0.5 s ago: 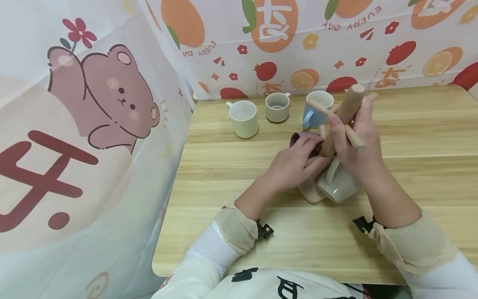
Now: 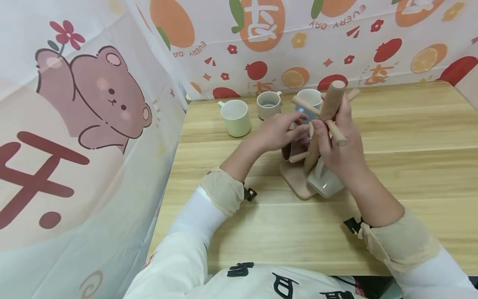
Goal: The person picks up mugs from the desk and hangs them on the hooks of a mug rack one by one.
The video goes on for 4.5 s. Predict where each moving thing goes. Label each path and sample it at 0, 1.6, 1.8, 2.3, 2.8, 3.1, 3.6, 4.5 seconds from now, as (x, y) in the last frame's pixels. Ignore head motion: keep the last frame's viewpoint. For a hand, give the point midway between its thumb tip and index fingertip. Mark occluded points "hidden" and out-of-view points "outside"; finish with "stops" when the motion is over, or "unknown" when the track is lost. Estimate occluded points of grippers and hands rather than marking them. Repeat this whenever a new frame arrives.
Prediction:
light blue mug: (308, 105) (308, 105) (308, 105) (310, 117) (316, 72) (288, 59) (291, 69) (328, 163)
left hand: (298, 124) (311, 103) (308, 103) (309, 97) (289, 65) (253, 55) (239, 59) (309, 145)
right hand: (312, 104) (318, 104) (318, 104) (318, 105) (317, 103) (316, 104) (315, 106) (315, 213)

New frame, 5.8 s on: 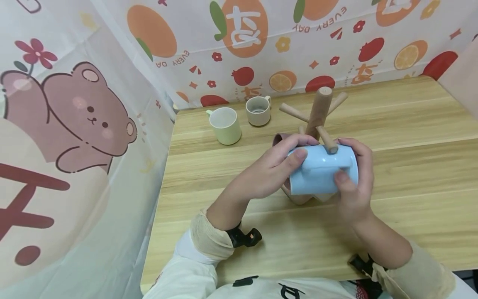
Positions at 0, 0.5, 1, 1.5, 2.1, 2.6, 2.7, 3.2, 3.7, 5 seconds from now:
right hand: (327, 154) (323, 149) (321, 151) (321, 150) (322, 150) (323, 151) (323, 151) (325, 146) (320, 144) (328, 144)

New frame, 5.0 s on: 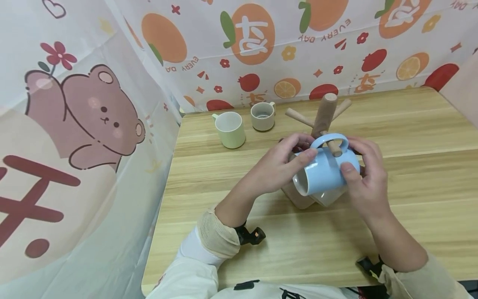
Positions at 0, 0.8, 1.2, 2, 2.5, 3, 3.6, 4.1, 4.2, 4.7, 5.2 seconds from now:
left hand: (304, 147) (305, 148) (303, 144) (301, 143) (288, 132) (277, 137) (271, 122) (269, 107) (268, 106) (263, 106) (263, 111)
right hand: (332, 150) (322, 146) (306, 134) (293, 139) stops

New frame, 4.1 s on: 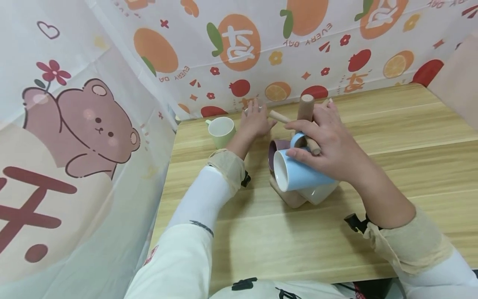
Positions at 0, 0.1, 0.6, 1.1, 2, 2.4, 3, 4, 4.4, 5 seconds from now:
white ribbed mug with tan base: (255, 114) (255, 114) (255, 114) (255, 114) (254, 115) (255, 116) (253, 104) (229, 101) (223, 118) (211, 130)
left hand: (258, 110) (257, 109) (254, 109) (254, 114) (251, 124) (251, 126) (248, 114) (203, 86) (202, 99) (206, 115)
right hand: (274, 140) (273, 140) (274, 141) (274, 141) (274, 141) (274, 141) (275, 139) (275, 140) (277, 135) (304, 124)

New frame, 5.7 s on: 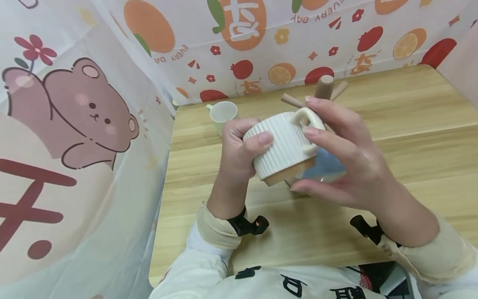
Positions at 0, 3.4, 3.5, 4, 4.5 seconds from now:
white ribbed mug with tan base: (282, 147) outside (465, 104) (375, 94) (361, 93)
left hand: (259, 141) (320, 127) (323, 127) (320, 132) (319, 133)
right hand: (288, 163) (419, 121) (406, 108) (350, 91) (340, 90)

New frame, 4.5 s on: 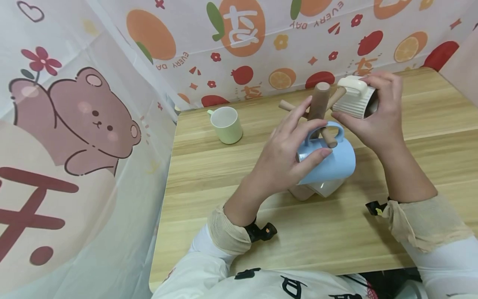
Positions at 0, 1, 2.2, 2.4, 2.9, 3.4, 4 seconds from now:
white ribbed mug with tan base: (355, 99) (339, 113) (346, 114) stops
left hand: (315, 138) (265, 103) (281, 103) (283, 103) (289, 108) (239, 95) (223, 110)
right hand: (338, 95) (325, 106) (341, 113) (334, 106) (286, 117) (288, 119) (293, 121)

